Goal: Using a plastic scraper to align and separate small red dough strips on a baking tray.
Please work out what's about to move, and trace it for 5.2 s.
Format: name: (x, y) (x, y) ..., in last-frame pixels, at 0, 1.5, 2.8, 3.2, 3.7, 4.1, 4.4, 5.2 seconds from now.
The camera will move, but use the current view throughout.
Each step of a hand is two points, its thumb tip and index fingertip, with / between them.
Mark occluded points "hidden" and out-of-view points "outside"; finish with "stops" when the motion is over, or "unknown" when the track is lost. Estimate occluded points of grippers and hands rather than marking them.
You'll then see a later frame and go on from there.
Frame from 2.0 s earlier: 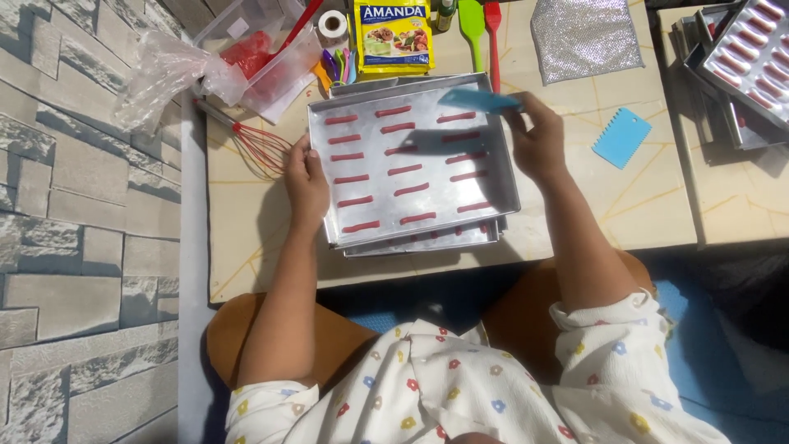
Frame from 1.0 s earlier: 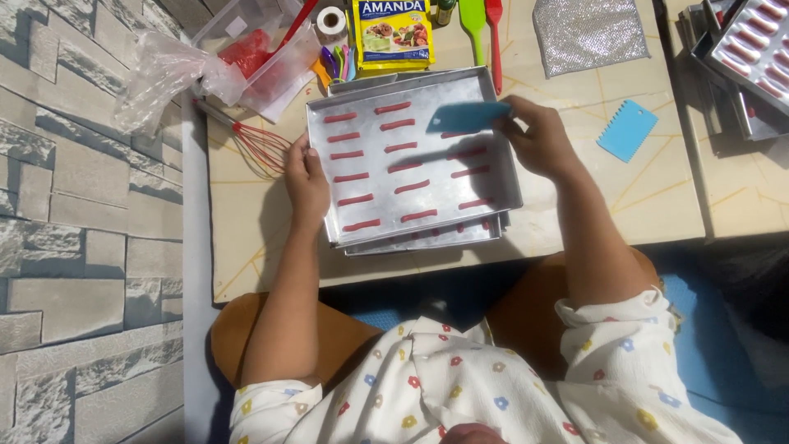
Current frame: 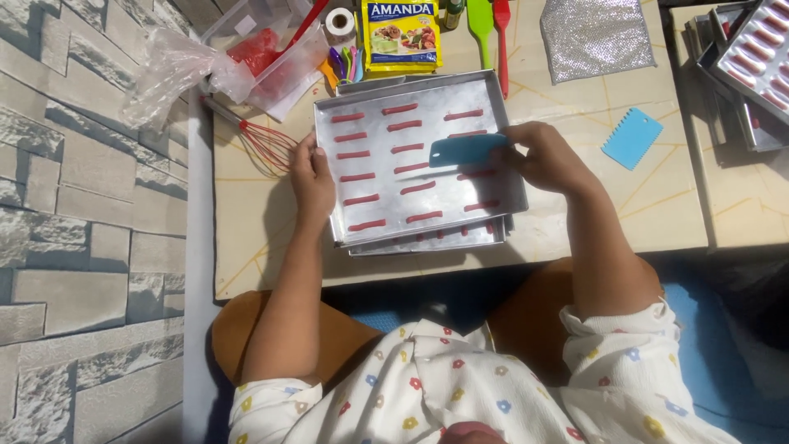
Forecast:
rounded blue plastic scraper: (469, 149) (416, 167) (400, 175) (392, 181) (366, 178) (364, 187) (362, 181) (339, 142)
left hand: (314, 148)/(313, 133) (319, 146)/(313, 130) (372, 177)/(375, 172) (366, 181)/(365, 175) (342, 180)/(348, 179) (344, 188)/(341, 187) (345, 180)/(343, 181) (317, 158)/(311, 153)
right hand: (496, 153)/(488, 150) (450, 168)/(441, 163) (437, 171)/(437, 167) (433, 176)/(433, 171) (493, 131)/(493, 108) (505, 120)/(506, 93) (505, 117)/(507, 92) (457, 145)/(476, 87)

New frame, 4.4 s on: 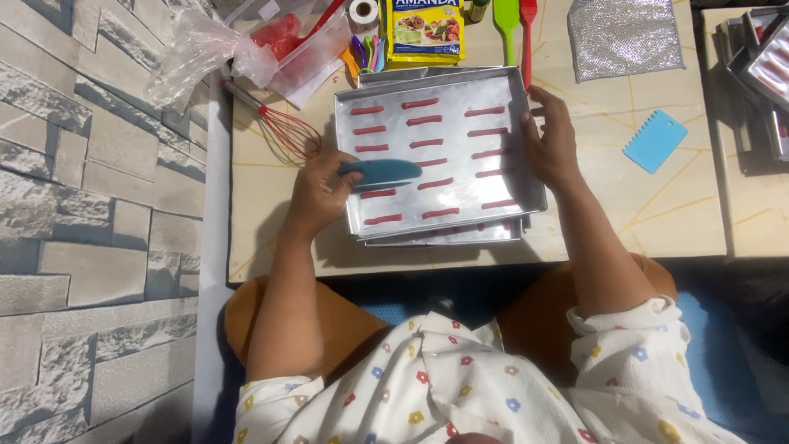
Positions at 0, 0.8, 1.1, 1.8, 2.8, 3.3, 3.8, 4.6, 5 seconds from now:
rounded blue plastic scraper: (381, 171) (366, 131) (401, 152) (431, 164) (585, 69) (590, 70) (599, 91) (613, 123) (613, 123)
left hand: (364, 169)/(363, 170) (338, 146)/(331, 141) (371, 159)/(370, 156) (384, 173)/(399, 163) (344, 140)/(355, 132) stops
right hand: (528, 114)/(532, 89) (477, 141)/(501, 82) (463, 158)/(473, 107) (454, 165)/(425, 160) (581, 98)/(572, 88) (571, 108)/(600, 71) (583, 101)/(580, 93) (595, 90)/(589, 78) (595, 93)/(576, 82)

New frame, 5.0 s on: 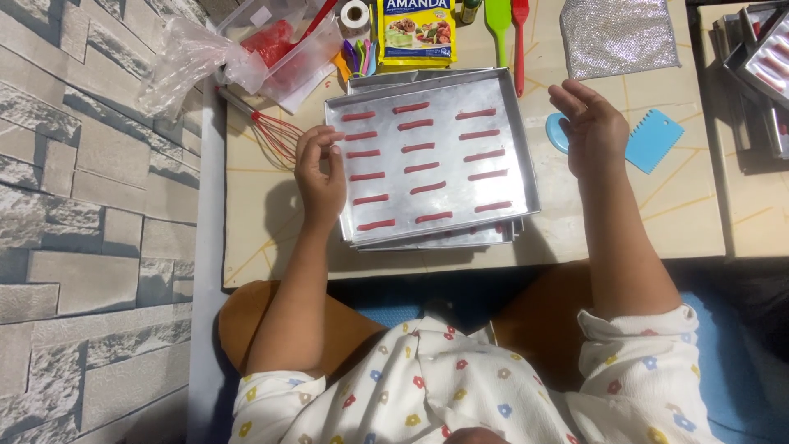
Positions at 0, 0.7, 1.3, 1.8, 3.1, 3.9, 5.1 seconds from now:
rounded blue plastic scraper: (558, 132) (558, 132) (558, 132) (558, 132) (571, 129) (559, 138) (482, 101)
left hand: (332, 146)/(342, 139) (309, 143)/(307, 130) (313, 143)/(310, 129) (319, 145)/(315, 131) (317, 146)/(310, 132) (321, 150)/(314, 131) (327, 149)/(321, 133)
right hand: (584, 94)/(566, 83) (581, 141)/(614, 97) (517, 125)/(528, 79) (512, 126)/(518, 85) (551, 153)/(568, 103) (570, 137)/(577, 120) (510, 98)/(515, 88)

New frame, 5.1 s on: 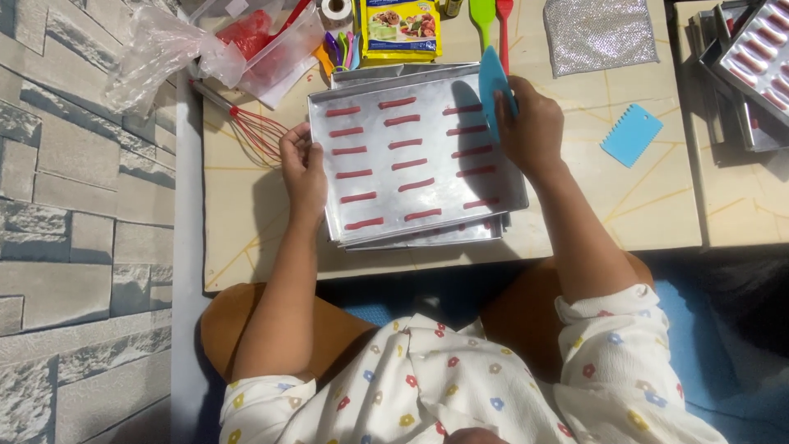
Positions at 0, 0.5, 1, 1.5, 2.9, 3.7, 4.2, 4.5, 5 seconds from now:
rounded blue plastic scraper: (494, 92) (505, 85) (501, 96) (499, 102) (525, 118) (537, 154) (560, 170) stops
metal baking tray with red dough strips: (415, 157) (415, 157) (415, 157) (415, 157) (415, 157) (417, 155) (415, 145) (415, 140) (571, 36)
left hand: (315, 144)/(307, 128) (315, 145)/(303, 130) (315, 145)/(302, 130) (314, 144)/(301, 130) (315, 144)/(301, 130) (316, 143)/(309, 124) (313, 137)/(304, 112) stops
right hand: (501, 91)/(505, 82) (514, 98)/(519, 77) (511, 119)/(511, 82) (502, 129)/(505, 86) (534, 128)/(537, 80) (546, 148)/(548, 122) (514, 122)/(507, 124) (522, 109)/(506, 119) (648, 76)/(629, 59)

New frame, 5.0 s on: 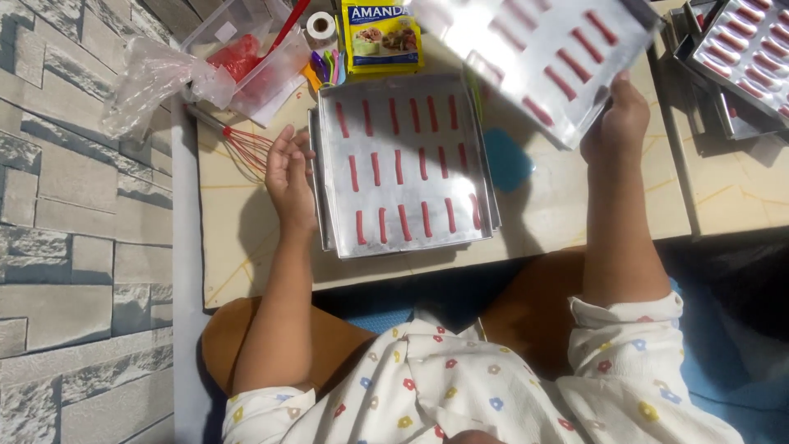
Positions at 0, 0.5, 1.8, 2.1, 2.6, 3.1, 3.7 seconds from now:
metal baking tray with red dough strips: (542, 43) (589, 39) (562, 48) stops
metal baking tray with red dough strips: (404, 166) (404, 166) (404, 166) (403, 167) (395, 159) (387, 146) (386, 148)
left hand: (299, 152)/(292, 129) (293, 157)/(285, 131) (310, 161)/(302, 141) (316, 163)/(309, 145) (307, 157)/(302, 134) (298, 157)/(287, 124) (304, 161)/(286, 134)
right hand: (617, 77)/(599, 61) (612, 94)/(593, 103) (531, 107)/(525, 87) (482, 140)/(480, 129) (478, 137)/(472, 130) (457, 134)/(456, 109) (462, 141)/(467, 98)

